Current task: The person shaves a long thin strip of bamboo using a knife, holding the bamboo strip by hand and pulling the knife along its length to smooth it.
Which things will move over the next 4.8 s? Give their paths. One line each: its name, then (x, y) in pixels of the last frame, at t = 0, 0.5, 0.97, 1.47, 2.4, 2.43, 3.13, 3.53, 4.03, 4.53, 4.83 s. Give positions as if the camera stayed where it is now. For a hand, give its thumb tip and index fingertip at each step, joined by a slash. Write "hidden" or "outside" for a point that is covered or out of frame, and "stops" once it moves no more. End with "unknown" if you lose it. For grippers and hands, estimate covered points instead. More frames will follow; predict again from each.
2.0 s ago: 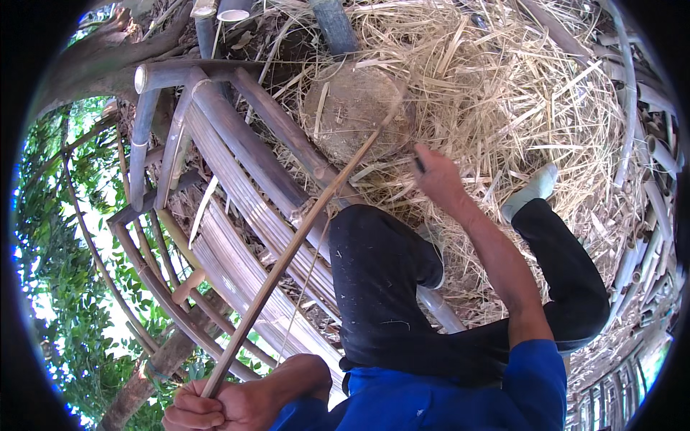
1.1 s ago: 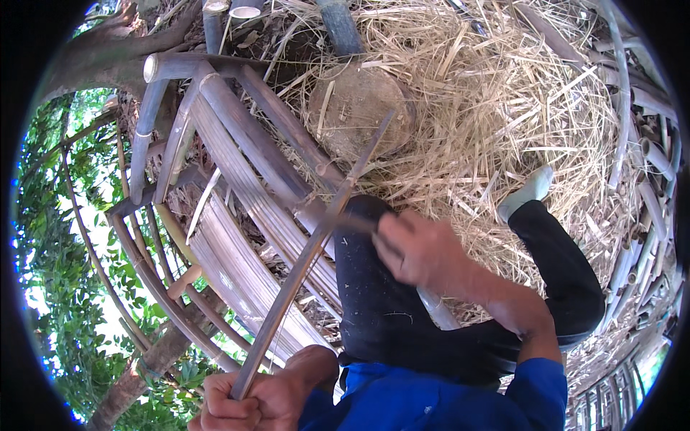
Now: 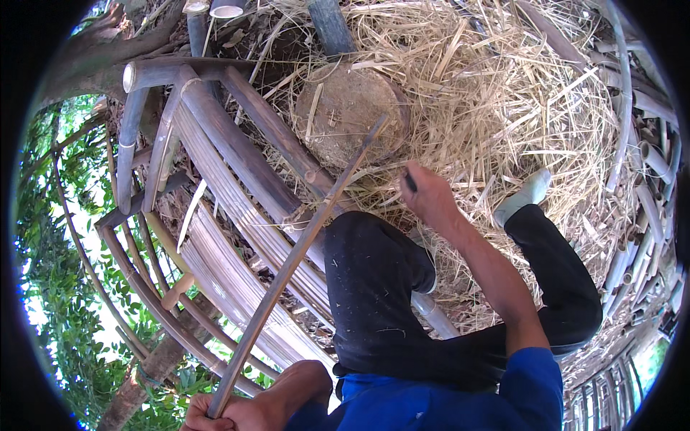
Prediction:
long thin bamboo strip: (294, 259) (294, 268) (266, 288) (155, 399) (226, 228) (236, 220) (302, 191) (235, 202) (257, 201) (253, 181) (261, 183)
long knife with black handle: (383, 156) (302, 206) (408, 130) (400, 125) (399, 84) (409, 76) (327, 101) (463, 100) (384, 90) (389, 94) (393, 88)
right hand: (401, 179)/(408, 172) (383, 230)/(390, 218) (431, 163)/(437, 155) (424, 165)/(441, 160) (400, 118)/(396, 135) (404, 112)/(401, 124) (321, 160)/(335, 154) (456, 143)/(466, 135) (405, 134)/(408, 114) (409, 144)/(415, 129) (414, 132)/(417, 112)

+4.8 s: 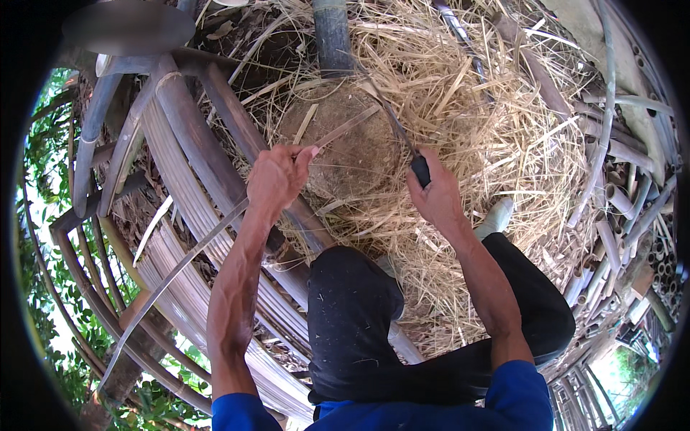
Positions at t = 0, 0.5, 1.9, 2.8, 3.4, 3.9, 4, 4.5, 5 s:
long thin bamboo strip: (239, 209) (243, 210) (238, 214) (232, 219) (238, 225) (238, 233) (235, 228) (235, 246) (240, 310)
long knife with black handle: (395, 124) (381, 108) (450, 111) (404, 86) (414, 110) (386, 121) (389, 128) (392, 139) (367, 187)
left hand: (312, 148)/(306, 155) (317, 148)/(306, 154) (322, 148)/(317, 151) (320, 154)/(315, 157) (312, 170)/(310, 160) (308, 170)/(308, 159) (308, 172)/(307, 162) (230, 265)/(219, 250) (233, 320)/(225, 310)
right hand: (408, 172)/(414, 152) (392, 144)/(410, 130) (411, 152)/(427, 141) (406, 153)/(422, 151) (419, 167)/(436, 162) (396, 174)/(410, 167) (395, 176)/(409, 168) (393, 184)/(408, 176) (382, 220)/(395, 206)

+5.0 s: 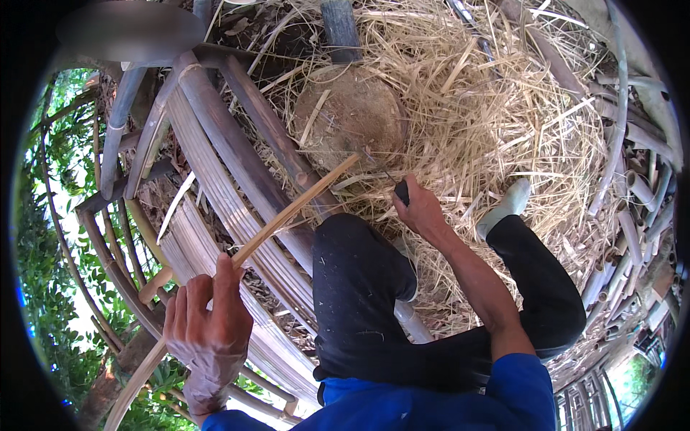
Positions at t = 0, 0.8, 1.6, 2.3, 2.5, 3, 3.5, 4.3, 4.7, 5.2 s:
long thin bamboo strip: (239, 259) (295, 236) (301, 234) (295, 240) (300, 235) (177, 298) (219, 256) (264, 266) (269, 274) (269, 283)
long knife with black handle: (379, 164) (365, 113) (350, 149) (350, 129) (378, 127) (400, 107) (318, 112) (211, 252) (215, 248) (213, 241)
left hand: (233, 268)/(225, 256) (275, 267)/(266, 236) (286, 265)/(272, 238) (281, 267)/(264, 241) (286, 258)/(272, 231) (197, 275)/(198, 267) (212, 254)/(223, 246) (296, 324)/(306, 319) (295, 317)/(307, 312) (291, 318)/(303, 317)
right hand: (394, 196)/(407, 183) (393, 162)/(408, 150) (380, 179)/(398, 165) (391, 173)/(407, 161) (400, 163)/(413, 153) (423, 157)/(438, 146) (375, 192)/(399, 174) (252, 277)/(256, 257) (255, 274)/(259, 254) (252, 268)/(257, 248)

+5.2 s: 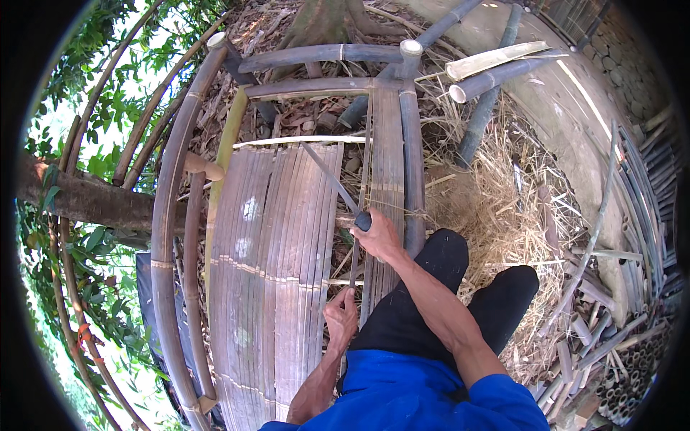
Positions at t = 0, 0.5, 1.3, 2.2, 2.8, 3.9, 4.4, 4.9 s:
long thin bamboo strip: (356, 250) (364, 245) (364, 244) (330, 242) (326, 232) (524, 193) (603, 293) (599, 325)
long knife with black handle: (339, 187) (383, 160) (500, 135) (488, 162) (566, 209) (564, 249) (549, 249) (531, 260)
left hand: (350, 290)/(355, 297) (359, 280)/(358, 283) (360, 284)/(354, 279) (330, 270)/(334, 264) (404, 285)/(400, 261) unknown
right hand: (353, 230)/(367, 220) (397, 206)/(410, 193) (493, 173)/(505, 170) (472, 197)/(477, 202) (532, 204)/(537, 210) (538, 285)/(546, 282) (529, 294)/(545, 281) (512, 307)/(535, 295)

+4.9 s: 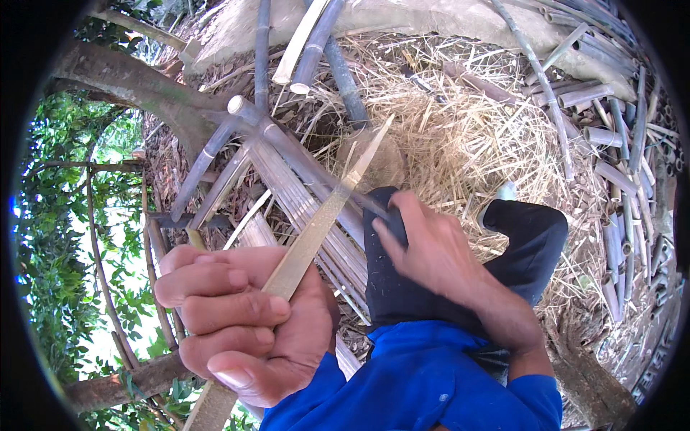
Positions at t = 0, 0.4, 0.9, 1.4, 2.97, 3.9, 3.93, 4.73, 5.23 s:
long thin bamboo strip: (300, 253) (322, 234) (324, 243) (321, 228) (327, 202) (352, 192) (351, 191) (349, 178) (351, 169)
long knife with black handle: (350, 192) (344, 174) (355, 194) (347, 195) (309, 203) (367, 184) (344, 189) (347, 175) (369, 148)
left hand: (218, 369)/(264, 344) (226, 360)/(273, 345) (249, 351)/(279, 343) (235, 352)/(270, 341) (208, 309)/(268, 284) (233, 318)/(287, 288) (233, 322)/(288, 291) (226, 293)/(284, 259) (211, 282)/(270, 249)
right hand: (381, 241)/(394, 210) (381, 222)/(394, 198) (379, 247)/(389, 224) (386, 217)/(395, 200) (382, 242)/(387, 224) (403, 216)/(407, 200) (401, 223)/(406, 209) (403, 197)/(410, 190) (402, 184)/(409, 178)

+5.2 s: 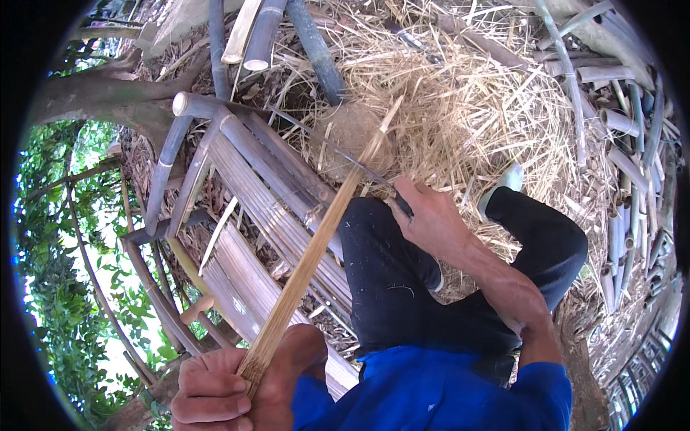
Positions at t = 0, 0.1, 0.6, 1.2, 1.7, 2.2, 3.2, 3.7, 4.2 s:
long thin bamboo strip: (310, 256) (316, 256) (311, 233) (308, 214) (294, 209) (252, 334) (292, 270) (307, 239) (307, 240)
long knife with black handle: (347, 157) (320, 187) (354, 168) (303, 182) (367, 121) (329, 223) (330, 226) (345, 154) (334, 192)
left hand: outside outside outside outside/(180, 429) (176, 413)/(200, 363) unknown
right hand: (393, 207)/(402, 198) (392, 214)/(400, 206) (399, 178)/(403, 163) (393, 174)/(399, 158) (407, 152)/(421, 144) (365, 254)/(378, 236) (367, 238)/(378, 222) (382, 180)/(391, 170) (380, 183)/(388, 173)

